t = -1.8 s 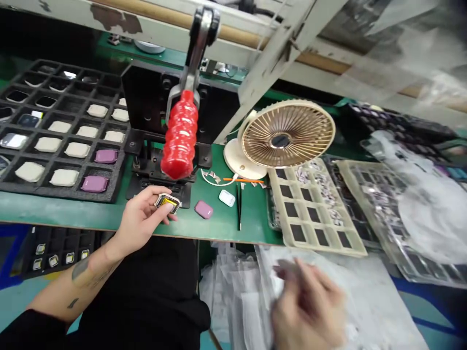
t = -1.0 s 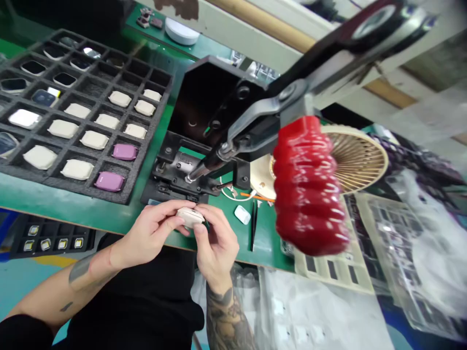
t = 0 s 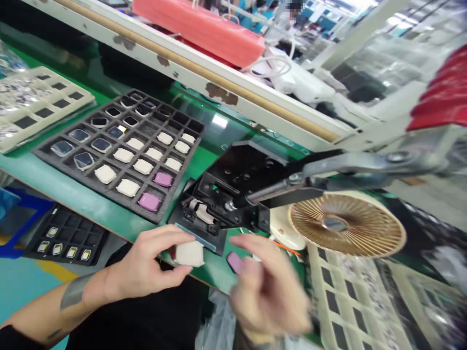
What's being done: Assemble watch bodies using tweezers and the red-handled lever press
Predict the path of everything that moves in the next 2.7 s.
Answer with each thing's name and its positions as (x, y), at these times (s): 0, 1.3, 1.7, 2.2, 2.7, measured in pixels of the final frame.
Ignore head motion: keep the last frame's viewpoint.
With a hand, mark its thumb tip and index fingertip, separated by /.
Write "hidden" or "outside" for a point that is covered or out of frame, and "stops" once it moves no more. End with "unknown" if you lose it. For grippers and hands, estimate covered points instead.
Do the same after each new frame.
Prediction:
cream watch body: (189, 255) (190, 247) (195, 251) (202, 237) (196, 227)
left hand: (188, 264)/(196, 243) (191, 251)/(193, 240) (199, 253)/(197, 243) (208, 238)/(206, 234) (202, 235)/(199, 224)
right hand: (224, 251)/(222, 231) (363, 277)/(353, 268) (347, 265)/(341, 265) unknown

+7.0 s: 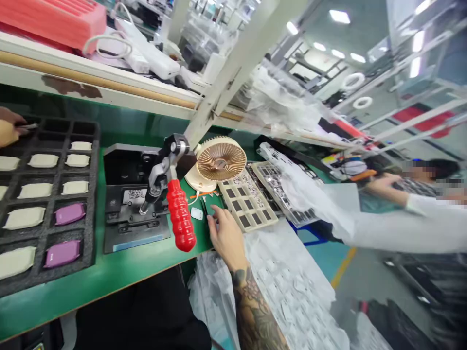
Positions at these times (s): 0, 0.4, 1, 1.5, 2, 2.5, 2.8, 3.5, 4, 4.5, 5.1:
black tweezers: (205, 207) (215, 211) (220, 227) (182, 240) (192, 250) (203, 238) (239, 240) (213, 218) (213, 223) stops
cream watch body: hidden hidden hidden (145, 240) (144, 241) (140, 243) (139, 240) (154, 247) (155, 249) (155, 249) (161, 250)
clear protective film: hidden hidden hidden hidden hidden (160, 256) (213, 284) hidden hidden hidden hidden
right hand: (211, 217)/(209, 208) (217, 224)/(207, 218) (215, 228)/(216, 224) (169, 239)/(170, 236) (184, 246)/(182, 243) (191, 242)/(188, 243) (229, 239)/(227, 242) (208, 238)/(210, 221) (236, 174)/(235, 174) (248, 184)/(246, 183) (168, 245)/(166, 246)

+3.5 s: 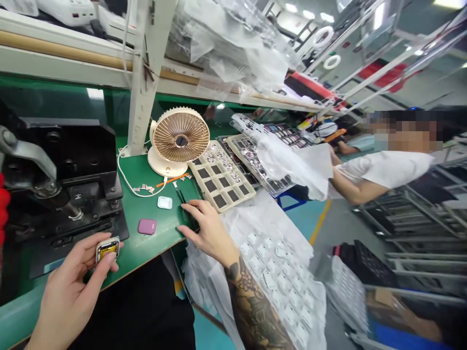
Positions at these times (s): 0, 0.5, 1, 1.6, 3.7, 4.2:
cream watch body: (107, 251) (113, 251) (111, 252) (110, 254) (102, 249) (100, 239)
watch back cover: hidden hidden hidden hidden (263, 231) (108, 254)
left hand: (112, 252)/(107, 232) (115, 258)/(113, 242) (115, 255)/(112, 242) (119, 251)/(126, 248) (112, 251)/(97, 240) (101, 247)/(101, 225)
right hand: (179, 225)/(180, 206) (208, 151)/(208, 151) (217, 159)/(215, 158) (118, 247)/(111, 249) (262, 236)/(260, 224) (124, 252)/(109, 252)

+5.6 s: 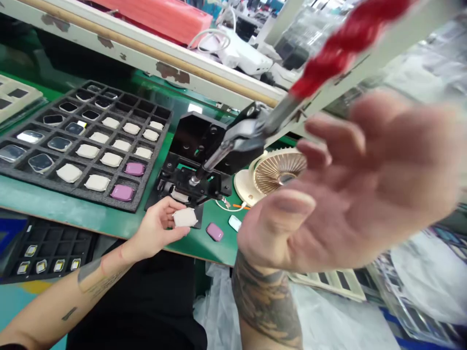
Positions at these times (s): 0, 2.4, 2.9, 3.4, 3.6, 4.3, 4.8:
black tweezers: (252, 244) (252, 244) (256, 254) (244, 241) (234, 261) (221, 243) (230, 255)
cream watch body: hidden hidden hidden (148, 201) (186, 218) stops
right hand: (185, 201)/(193, 181) (277, 238)/(274, 228) (259, 253)/(247, 242) (238, 247)/(242, 237) (221, 239)/(228, 235) (204, 233)/(210, 232) (211, 245)/(214, 239)

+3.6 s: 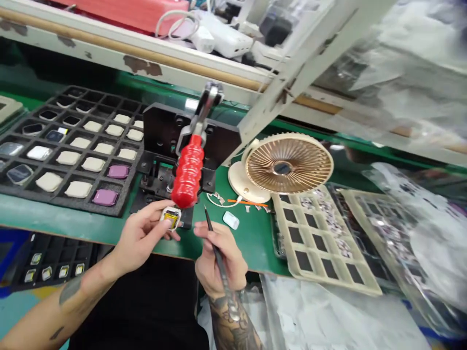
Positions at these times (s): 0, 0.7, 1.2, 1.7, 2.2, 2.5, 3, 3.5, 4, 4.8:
black tweezers: (219, 261) (208, 240) (215, 253) (240, 243) (284, 222) (250, 221) (248, 231) stops
cream watch body: (171, 218) (172, 221) (170, 219) (169, 216) (169, 222) (181, 223) (177, 231) (178, 229) (185, 234) (181, 234)
left hand: (173, 223)/(176, 205) (174, 229)/(179, 206) (173, 227)/(177, 203) (167, 218)/(174, 204) (168, 224)/(167, 205) (183, 228)/(182, 219) (177, 237)/(178, 222) (177, 233)/(176, 222) (189, 240)/(191, 237) (187, 239)/(185, 243)
right hand: (206, 238)/(209, 234) (190, 232)/(195, 230) (196, 245)/(197, 238) (233, 244)/(230, 245) (269, 208)/(264, 198) (232, 243)/(246, 229) (323, 212)/(314, 207) (334, 195)/(329, 195) (197, 230)/(197, 227) (189, 237)/(188, 227)

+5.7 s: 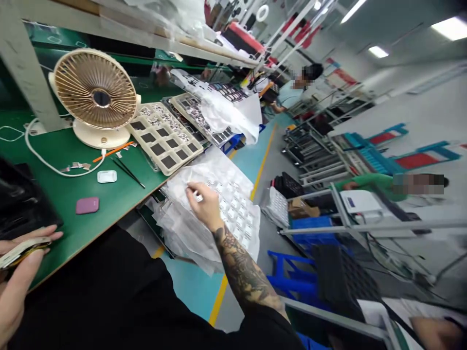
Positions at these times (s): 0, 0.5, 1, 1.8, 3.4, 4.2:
red-handled press lever: (22, 159) (22, 159) (22, 159) (22, 159) outside hidden
cream watch body: hidden hidden (28, 239) (25, 229) (9, 268) outside
watch back cover: hidden hidden (211, 177) (27, 242) (8, 267) outside
right hand: (188, 191)/(185, 187) (209, 177)/(213, 172) (204, 173)/(203, 167) (52, 240)/(1, 240) unknown

